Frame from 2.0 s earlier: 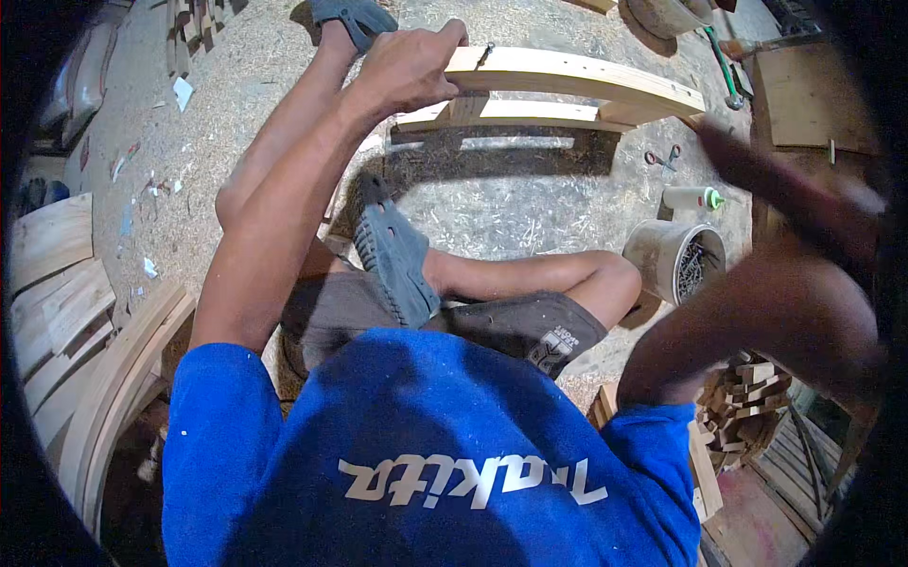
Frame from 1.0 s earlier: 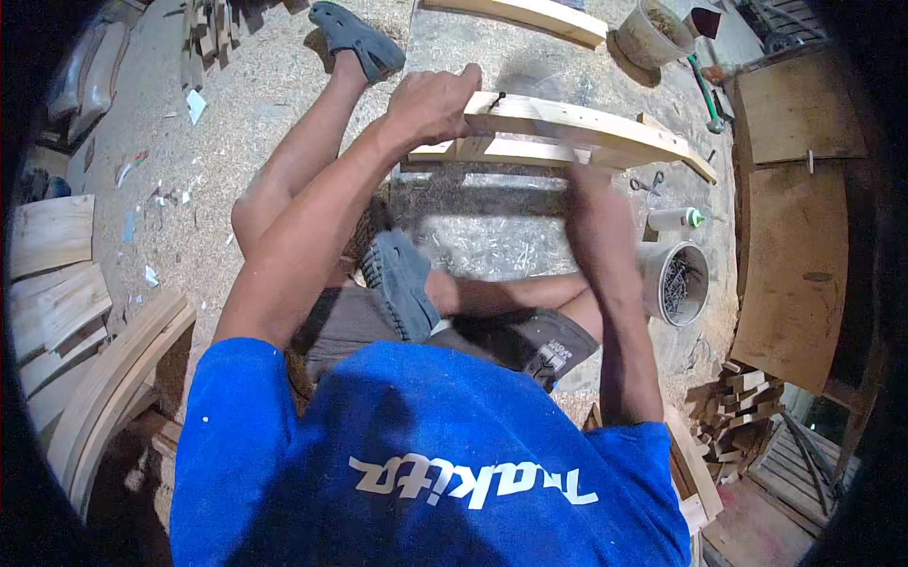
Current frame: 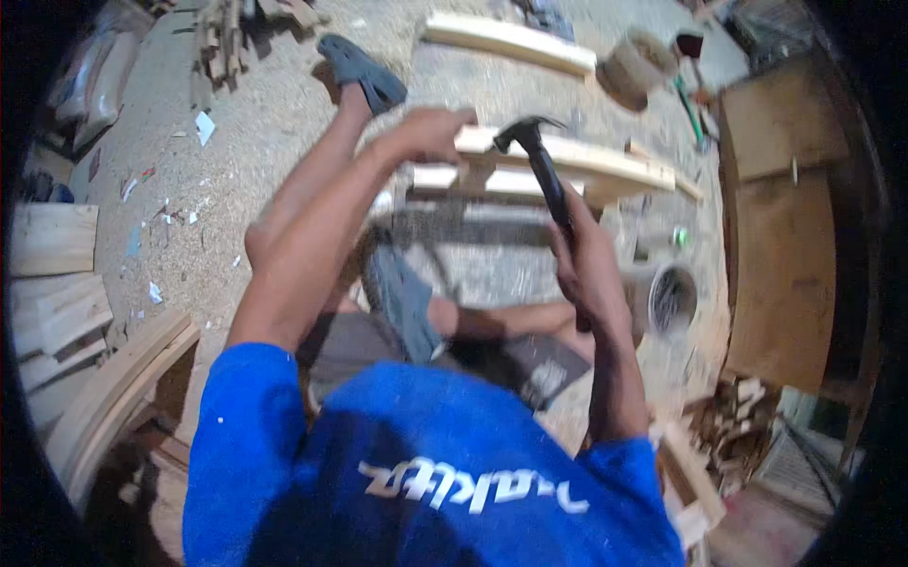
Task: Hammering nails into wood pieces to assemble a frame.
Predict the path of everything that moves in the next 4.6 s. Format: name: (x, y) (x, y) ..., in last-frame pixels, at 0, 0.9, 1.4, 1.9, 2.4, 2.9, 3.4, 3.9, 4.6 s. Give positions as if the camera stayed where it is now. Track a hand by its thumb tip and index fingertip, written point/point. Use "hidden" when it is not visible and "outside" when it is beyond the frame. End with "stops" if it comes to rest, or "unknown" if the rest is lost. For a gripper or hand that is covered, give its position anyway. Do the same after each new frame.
black claw hammer with red grip: (548, 181) (537, 187) (786, 329) (765, 282) (582, 263) (518, 297) (513, 303) (513, 303) (504, 279)
curved wooden frame: (553, 162) (558, 171) (553, 172) (557, 173) (546, 182) (548, 168) (526, 164) (554, 185) (554, 185)
long steel nail: hidden hidden hidden hidden hidden hidden hidden (665, 280) (478, 138)
left hand: (456, 164)/(467, 125) (461, 167)/(473, 130) (462, 169)/(470, 133) (466, 170)/(477, 134) (476, 172)/(470, 137) (468, 173)/(478, 135) (426, 169)/(452, 116) (521, 214)/(529, 196) (446, 156)/(445, 152)
right hand: (570, 224)/(572, 190) (577, 231)/(582, 191) (698, 250)/(755, 222) (641, 235)/(658, 198) (548, 293)/(570, 270) (518, 287)/(529, 274) (659, 313)/(660, 308) (663, 286)/(661, 273) (495, 297)/(512, 290)

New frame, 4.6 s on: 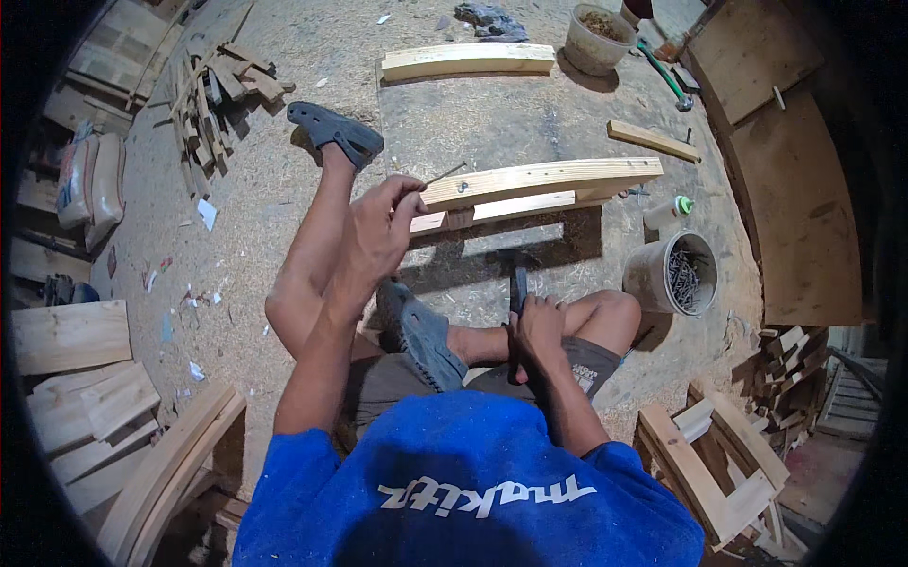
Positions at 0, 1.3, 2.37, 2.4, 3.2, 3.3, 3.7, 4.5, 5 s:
black claw hammer with red grip: (518, 295) (620, 139) (618, 190) (624, 191) (524, 215) (528, 210) (508, 229) (796, 329) (643, 199)
long steel nail: (445, 173) (453, 185) (465, 184) (465, 186) (464, 193) (465, 194) (458, 197) (473, 204) (473, 203)
left hand: (419, 199)/(419, 195) (439, 194)/(430, 195) (450, 195)/(444, 193) (448, 194)/(443, 192) (442, 204)/(434, 201) (441, 205)/(432, 202) (446, 209)/(428, 205) (444, 213)/(439, 207) (456, 210)/(447, 210)
right hand: (515, 314)/(530, 303) (630, 231)/(628, 198) (594, 266)/(608, 223) (606, 267)/(621, 223) (568, 262)/(566, 209) (572, 258)/(571, 206) (590, 268)/(603, 266) (812, 316)/(818, 234) (632, 281)/(649, 233)

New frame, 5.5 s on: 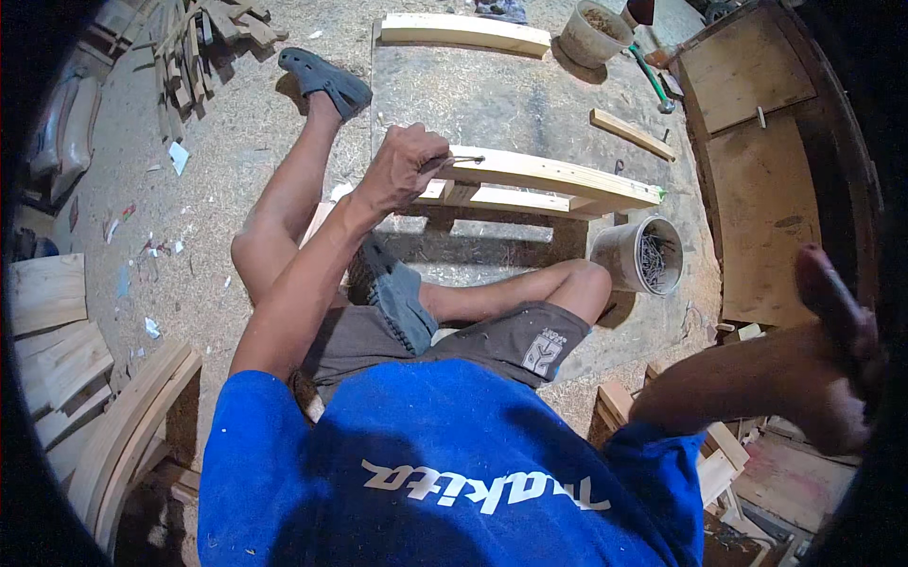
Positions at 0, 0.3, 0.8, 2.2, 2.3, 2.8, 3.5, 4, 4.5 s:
black claw hammer with red grip: (837, 305) (587, 181) (666, 231) (558, 320) (552, 318) (550, 316) (553, 306) (568, 305) (595, 269)
long steel nail: hidden hidden hidden hidden hidden hidden (657, 226) (547, 138) (545, 164)
left hand: (445, 163)/(437, 159) (446, 165)/(437, 161) (459, 152)/(452, 151) (664, 242)/(664, 236) (653, 254)/(651, 247) (648, 263)/(648, 264) (667, 199)/(664, 194) (532, 147)/(535, 139) (529, 167)/(523, 163)

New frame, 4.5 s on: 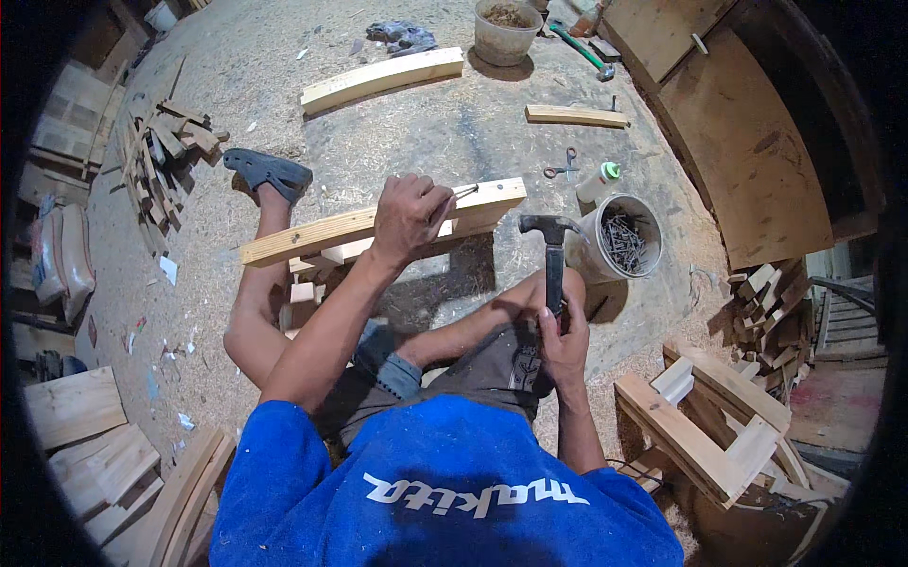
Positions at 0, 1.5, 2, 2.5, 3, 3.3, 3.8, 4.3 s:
black claw hammer with red grip: (555, 276) (517, 221) (530, 229) (661, 237) (629, 225) (779, 292) (742, 274) (620, 201)
long steel nail: (465, 191) (466, 186) (466, 191) (473, 176) (489, 188) stops
left hand: (451, 200)/(443, 198) (442, 201)/(442, 198) (441, 201)/(441, 197) (458, 185)/(455, 184) (475, 196)/(466, 195) stops
right hand: (544, 308)/(552, 289) (556, 235)/(569, 206) (560, 237)/(567, 197) (638, 278)/(651, 247) (617, 275)/(629, 242) (750, 263)/(751, 232) (672, 254)/(692, 226) (609, 271)/(621, 233)

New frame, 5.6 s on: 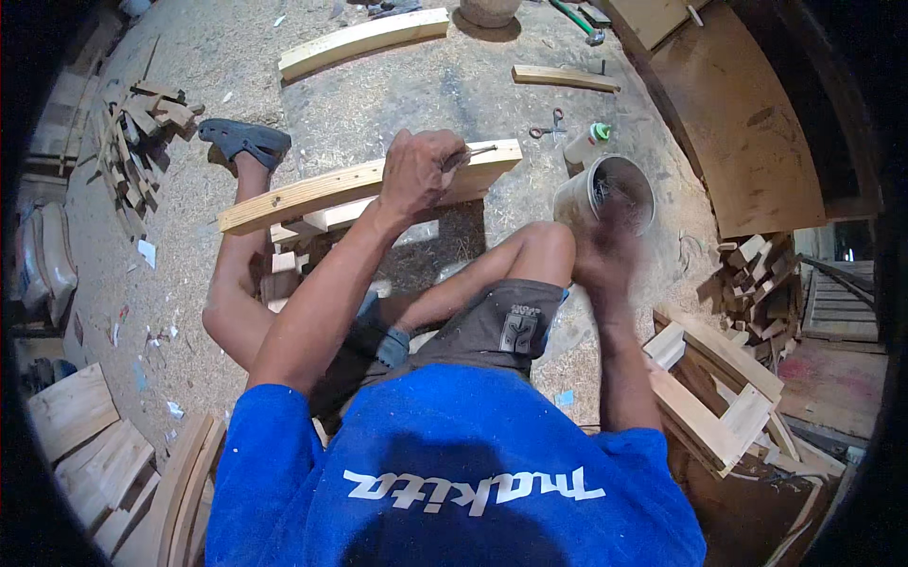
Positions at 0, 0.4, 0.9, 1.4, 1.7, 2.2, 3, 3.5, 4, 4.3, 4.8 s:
black claw hammer with red grip: (613, 206) (627, 319) (593, 338) (585, 346) (581, 350) (575, 356) (611, 282) (573, 150) (788, 238) (569, 158) (637, 143)
curved wooden frame: (372, 191) (372, 191) (387, 180) (349, 87) (380, 160) (394, 164) stops
long steel nail: (481, 150) (407, 120) (417, 139) (415, 132) (414, 128) (412, 121) (452, 138) stops
left hand: (462, 157)/(456, 158) (421, 127)/(424, 124) (433, 181)/(403, 151) (185, 171)/(203, 155) (190, 215)/(190, 198) (391, 118)/(387, 120) (431, 149)/(421, 146) (432, 151)/(422, 148) (431, 146)/(420, 143) (431, 146)/(421, 143) (439, 145)/(426, 146)
right hand: (616, 215)/(633, 183) (600, 334)/(623, 320) (565, 305)/(584, 288) (420, 117)/(466, 94) (381, 153)/(396, 121) (577, 334)/(591, 332) (596, 311)/(612, 285) (551, 199)/(570, 151) (654, 159)/(659, 118) (561, 215)/(575, 179) (619, 203)/(631, 170)

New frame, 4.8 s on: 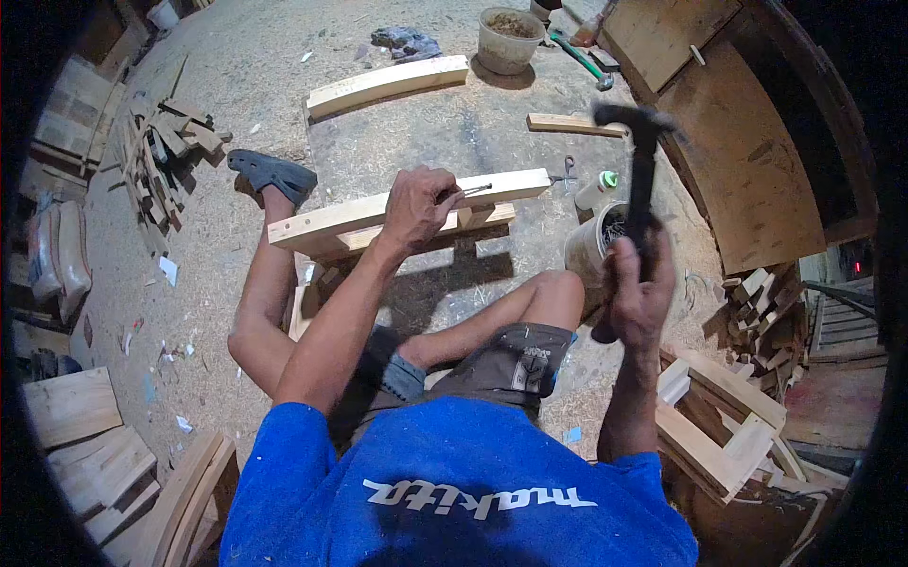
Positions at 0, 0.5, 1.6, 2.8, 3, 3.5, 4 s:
black claw hammer with red grip: (640, 196) (533, 232) (567, 250) (418, 223) (551, 213) (595, 97) (454, 216)
long steel nail: (475, 189) (476, 188) (426, 140) (365, 215) (368, 213) (366, 215) (352, 220)
left hand: (461, 196)/(448, 195) (457, 193)/(447, 191) (409, 159)/(404, 162) (354, 237)/(352, 231) (352, 236)/(351, 229) (350, 238)/(350, 231) (337, 227)/(336, 225)
right hand: (623, 252)/(635, 221) (550, 253)/(557, 226) (562, 290)/(572, 263) (449, 259)/(437, 213) (560, 221)/(518, 145) (559, 208)/(584, 153) (467, 260)/(469, 218)

